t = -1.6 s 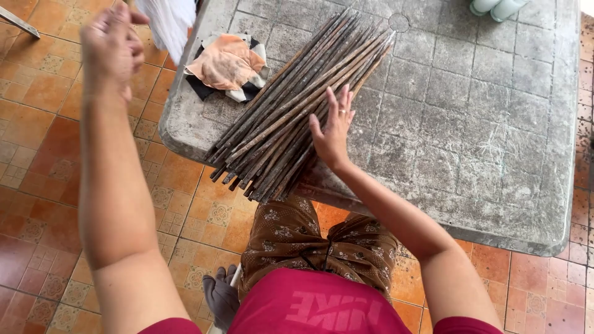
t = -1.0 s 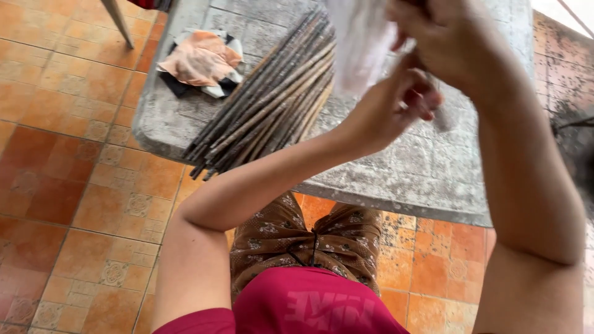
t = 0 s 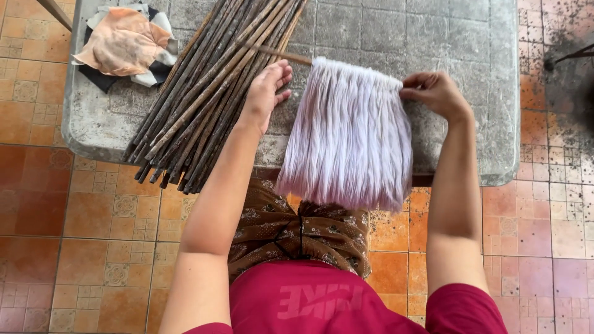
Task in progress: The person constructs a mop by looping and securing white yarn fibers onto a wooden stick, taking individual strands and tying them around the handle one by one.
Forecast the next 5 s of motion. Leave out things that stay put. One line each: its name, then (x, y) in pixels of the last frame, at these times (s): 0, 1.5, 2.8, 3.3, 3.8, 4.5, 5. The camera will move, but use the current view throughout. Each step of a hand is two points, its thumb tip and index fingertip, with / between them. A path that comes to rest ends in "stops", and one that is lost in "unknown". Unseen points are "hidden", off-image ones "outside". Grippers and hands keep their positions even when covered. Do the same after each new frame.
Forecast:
wooden stick draped with white yarn: (351, 125) (349, 130) (354, 131) (358, 132) stops
small bundle of white yarn: hidden hidden (289, 115) (163, 35) outside outside outside
left hand: (279, 68)/(286, 63) (336, 74)/(312, 64) (287, 64)/(292, 75) outside unknown
right hand: (397, 99)/(398, 91) (335, 68)/(341, 59) (331, 69)/(339, 64) (333, 70)/(339, 63) (336, 71)/(342, 62) (340, 76)/(345, 65) (343, 78)/(347, 69)

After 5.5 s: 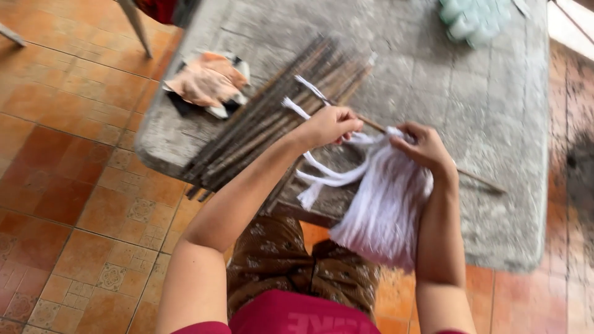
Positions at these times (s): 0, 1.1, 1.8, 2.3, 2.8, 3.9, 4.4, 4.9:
wooden stick draped with white yarn: (385, 193) (397, 187) (392, 191) stops
left hand: (357, 125)/(354, 126) (406, 147)/(397, 144) (391, 145)/(388, 136) (387, 143)/(387, 133) (395, 148)/(392, 142) (385, 137)/(379, 138) (385, 135)/(384, 136) (386, 132)/(385, 138)
right hand: (391, 142)/(395, 131) (420, 133)/(409, 124) (400, 147)/(405, 135) (397, 146)/(402, 133) (400, 146)/(403, 131) (396, 143)/(396, 129) (394, 143)/(396, 129) (396, 137)/(398, 125)

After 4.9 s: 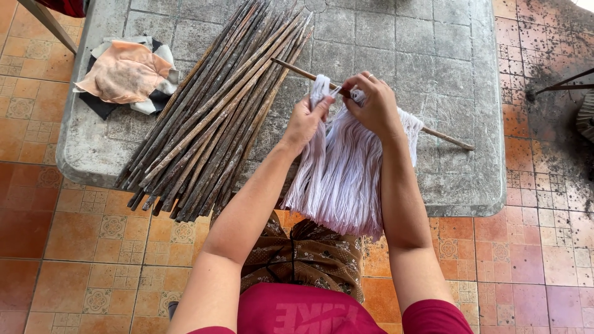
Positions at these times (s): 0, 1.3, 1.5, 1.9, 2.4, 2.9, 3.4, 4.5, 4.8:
wooden stick draped with white yarn: (351, 162) (345, 166) (338, 171) (344, 164) (343, 162) (343, 163) (342, 153) (344, 160) (347, 163)
small bundle of white yarn: (314, 144) (310, 141) (308, 142) (270, 125) outside outside outside outside outside
left hand: (331, 98)/(331, 106) (322, 90)/(326, 101) (319, 85)/(324, 95) (275, 62)/(277, 71) outside outside outside outside outside
right hand: (344, 102)/(343, 89) (330, 94)/(321, 76) (329, 94)/(317, 78) (333, 93)/(320, 81) stops

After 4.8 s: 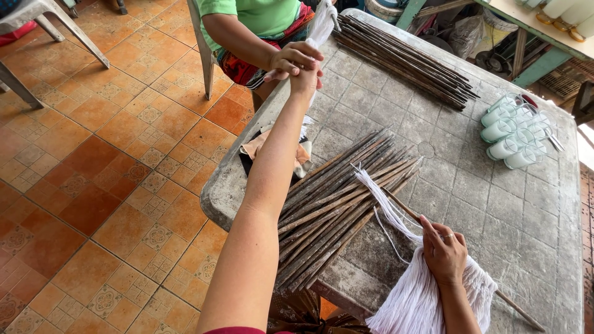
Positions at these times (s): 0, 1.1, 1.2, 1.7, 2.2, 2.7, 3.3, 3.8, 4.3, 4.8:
wooden stick draped with white yarn: (425, 292) (429, 292) (433, 294) (444, 288) (455, 294) outside (450, 302) outside outside (430, 293)
left hand: (312, 58)/(314, 56) (418, 249)/(421, 239) (405, 270)/(415, 253) (391, 300)/(383, 285) (428, 293)/(428, 274) outside (434, 236)/(428, 227) (405, 298)/(407, 283) (335, 174)/(324, 155) (352, 189)/(346, 174)
right hand: (424, 225)/(422, 213) (435, 218)/(436, 206) (428, 218)/(429, 204) (493, 254)/(490, 247) (521, 284)/(517, 300) outside (507, 279)/(506, 293) outside outside (444, 239)/(442, 237)

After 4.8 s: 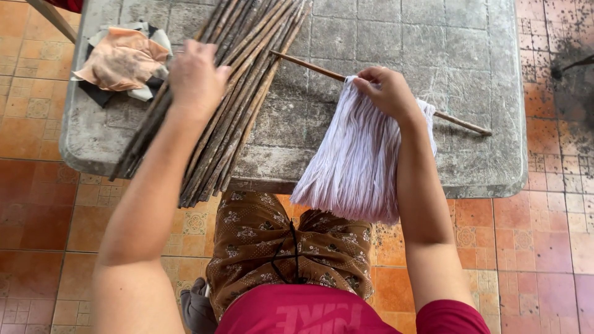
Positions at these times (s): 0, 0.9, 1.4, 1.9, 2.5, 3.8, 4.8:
wooden stick draped with white yarn: (360, 147) (377, 146) (372, 145) stops
left hand: (230, 72)/(215, 57) (376, 84)/(376, 82) (366, 80)/(367, 81) (374, 87)/(373, 85) (363, 81)/(366, 78) (372, 91)/(371, 88) (314, 212)/(326, 206)
right hand: (355, 81)/(356, 81) (387, 88)/(385, 68) (387, 91)/(382, 68) (374, 86)/(378, 71) (384, 87)/(380, 73) (384, 90)/(381, 72) (373, 87)/(368, 73)

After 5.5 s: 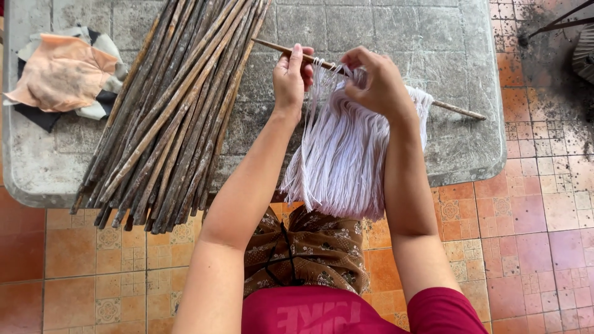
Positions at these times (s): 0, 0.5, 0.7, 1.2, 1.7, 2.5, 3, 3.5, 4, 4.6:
left hand: (300, 49)/(315, 53) (339, 80)/(334, 73) (336, 89)/(332, 77) (327, 90)/(325, 80) (325, 83)/(324, 82) (332, 86)/(327, 78) (326, 83)/(323, 81) (332, 83)/(328, 84) (329, 82)/(319, 82) (328, 81)/(320, 71)
right hand: (349, 85)/(341, 69) (345, 78)/(340, 64) (346, 75)/(339, 63) (328, 74)/(327, 54) (328, 74)/(327, 50) (328, 72)/(329, 50) (331, 73)/(332, 47) (330, 71)/(332, 47) (334, 73)/(336, 43) (337, 75)/(338, 44)

